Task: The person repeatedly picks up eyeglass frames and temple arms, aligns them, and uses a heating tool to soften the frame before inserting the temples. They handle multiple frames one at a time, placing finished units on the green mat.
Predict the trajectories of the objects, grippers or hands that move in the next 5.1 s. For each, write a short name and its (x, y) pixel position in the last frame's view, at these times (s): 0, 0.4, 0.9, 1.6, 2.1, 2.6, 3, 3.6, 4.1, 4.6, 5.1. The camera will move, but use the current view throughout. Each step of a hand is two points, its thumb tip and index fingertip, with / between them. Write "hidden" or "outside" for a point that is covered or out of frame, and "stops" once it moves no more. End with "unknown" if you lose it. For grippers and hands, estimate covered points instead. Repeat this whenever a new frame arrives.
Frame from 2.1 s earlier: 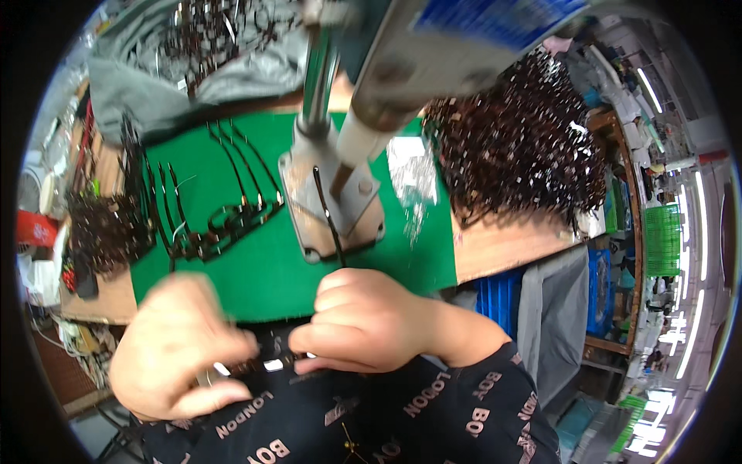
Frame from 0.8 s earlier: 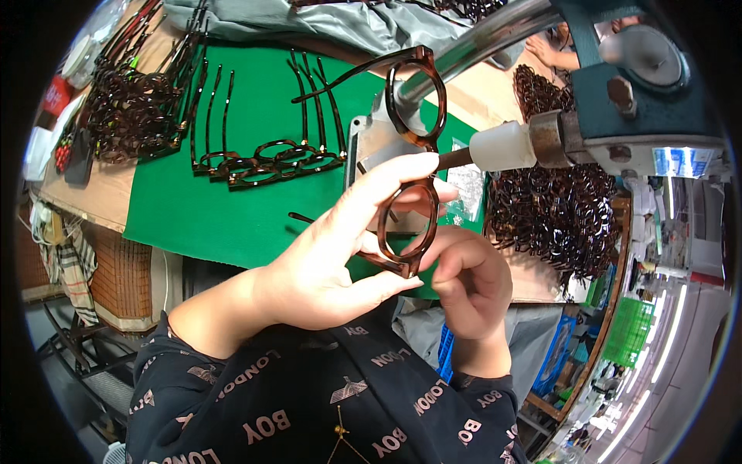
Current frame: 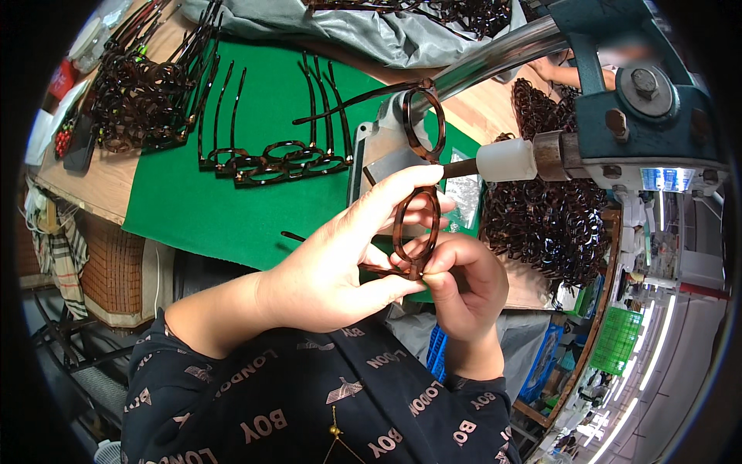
tortoiseshell round eyeglass frame: (427, 176) (426, 173) (426, 170) (429, 157) (483, 88) (492, 107) (354, 148) (375, 324) (369, 325) stops
left hand: (411, 291)/(432, 167) (413, 289)/(430, 162) (417, 287)/(431, 159) (432, 281)/(434, 141) (508, 203)/(496, 79) (526, 183)/(494, 55) (450, 246)/(402, 116) (423, 342)/(416, 340) (418, 340)/(405, 343) (417, 338)/(412, 343) (424, 338)/(418, 342)
right hand: (418, 269)/(427, 263) (423, 266)/(431, 259) (429, 262)/(431, 257) (446, 259)/(450, 241) unknown

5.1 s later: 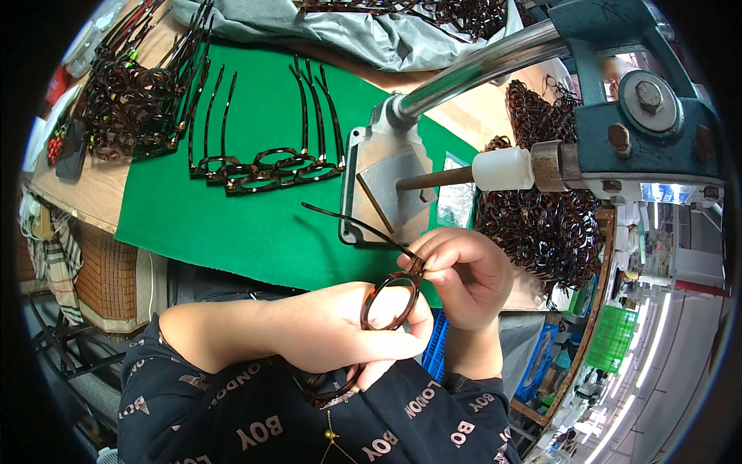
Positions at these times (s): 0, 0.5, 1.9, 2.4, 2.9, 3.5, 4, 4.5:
tortoiseshell round eyeglass frame: (365, 331) (366, 328) (501, 233) (512, 234) (475, 230) (366, 183) (302, 159) hidden
tortoiseshell round eyeglass frame: hidden hidden hidden hidden hidden hidden outside (422, 183)
left hand: (419, 348)/(413, 351) (421, 344)/(415, 347) (548, 203)/(529, 261) (559, 219)/(536, 273) (528, 236)/(490, 270) (345, 131)/(315, 104) outside (424, 200)/(424, 184)

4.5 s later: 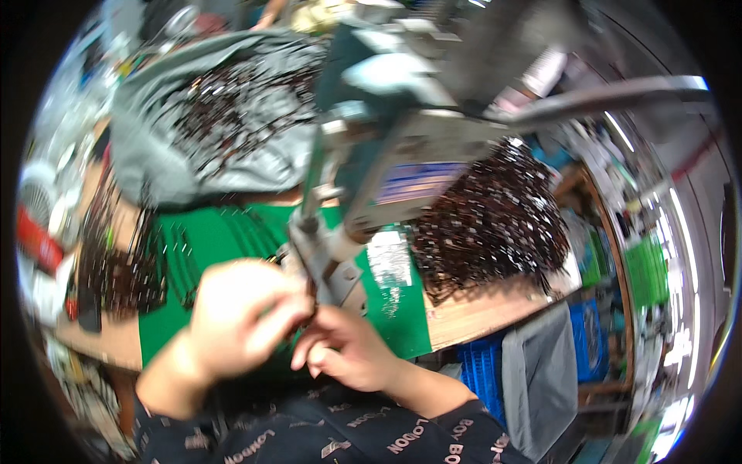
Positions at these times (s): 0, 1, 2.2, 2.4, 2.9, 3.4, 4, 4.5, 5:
tortoiseshell round eyeglass frame: (304, 278) (146, 297) (198, 277) (202, 277) (310, 283) (311, 276) (307, 265) (322, 189) (311, 213)
left hand: (294, 293)/(290, 283) (146, 323)/(138, 260) (235, 349)/(188, 264) (239, 353)/(194, 263) (331, 370)/(299, 272) (328, 354)/(303, 273) (344, 359)/(303, 255) (382, 262)/(318, 184) (357, 268)/(297, 190)
right hand: (303, 349)/(294, 320) (376, 336)/(372, 311) (403, 329)/(405, 324) (401, 327)/(403, 323) (374, 343)/(376, 340) (332, 349)/(337, 342) (340, 341)/(339, 327) (698, 216)/(680, 129) (580, 257)/(572, 203)

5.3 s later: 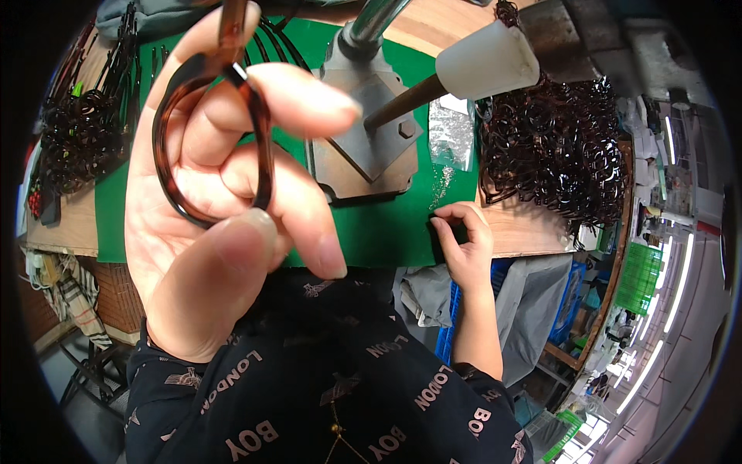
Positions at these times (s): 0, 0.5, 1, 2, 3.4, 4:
tortoiseshell round eyeglass frame: (230, 58) (219, 323) (323, 321) (337, 315) (334, 325) (386, 290)
left hand: (247, 249)/(215, 48) (334, 406)/(324, 373) (386, 341)/(389, 316) (403, 337)/(397, 331) (406, 335)/(401, 336) (472, 303)/(466, 303)
right hand: (438, 219)/(442, 212) (432, 216)/(436, 212) (438, 222)/(441, 218) (402, 248)/(410, 241) (388, 237)/(391, 204) (497, 191)/(486, 139)

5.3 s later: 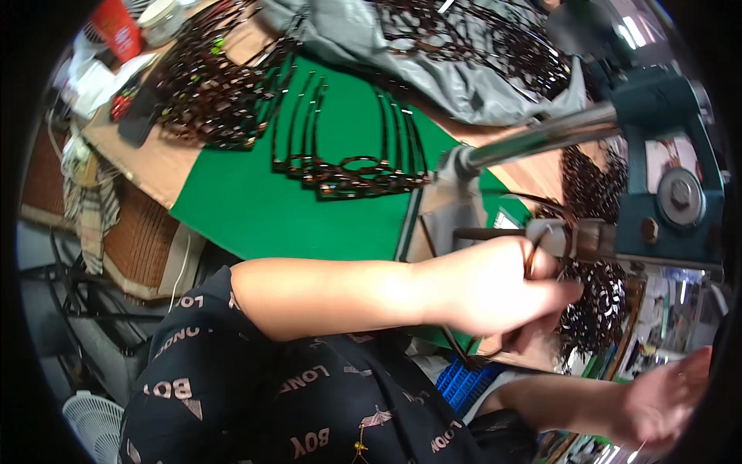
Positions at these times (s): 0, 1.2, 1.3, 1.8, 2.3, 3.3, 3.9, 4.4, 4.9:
tortoiseshell round eyeglass frame: hidden hidden hidden hidden hidden (343, 280) (329, 150) (387, 174) (474, 243)
nested stack of tortoiseshell eyeglass frames: (348, 174) (406, 225) (426, 239) hidden hidden hidden hidden hidden hidden
left hand: (571, 303)/(536, 330) (380, 238)/(421, 207) (338, 230)/(422, 213) (354, 35)/(401, 11) (473, 7)/outside (309, 268)/(290, 254) (323, 239)/(313, 132) (385, 282)/(363, 151) (433, 334)/(474, 234)

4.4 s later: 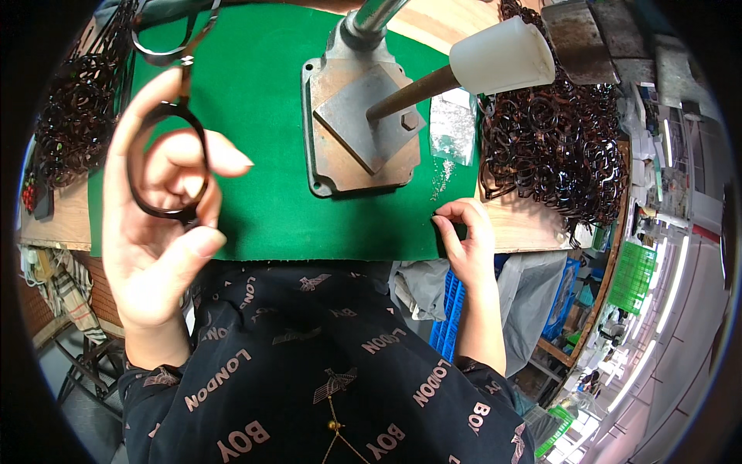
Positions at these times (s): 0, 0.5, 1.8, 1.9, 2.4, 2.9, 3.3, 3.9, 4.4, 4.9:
tortoiseshell round eyeglass frame: (181, 90) (369, 114) (424, 33) (427, 33) (430, 35) (425, 44) (421, 40) outside outside (251, 71)
left hand: (224, 230)/(171, 82) (366, 263)/(365, 101) (453, 237)/(419, 10) (458, 230)/(419, 8) (460, 237)/(425, 7) (449, 234)/(427, 24) (445, 229)/(418, 22) (526, 113)/outside (466, 151)/outside (352, 184)/(314, 52)
right hand: (437, 219)/(443, 214) (394, 252)/(403, 246) (460, 205)/(475, 173) (466, 203)/(477, 171) (455, 204)/(461, 180) (450, 196)/(459, 179) (454, 180)/(457, 175) unknown

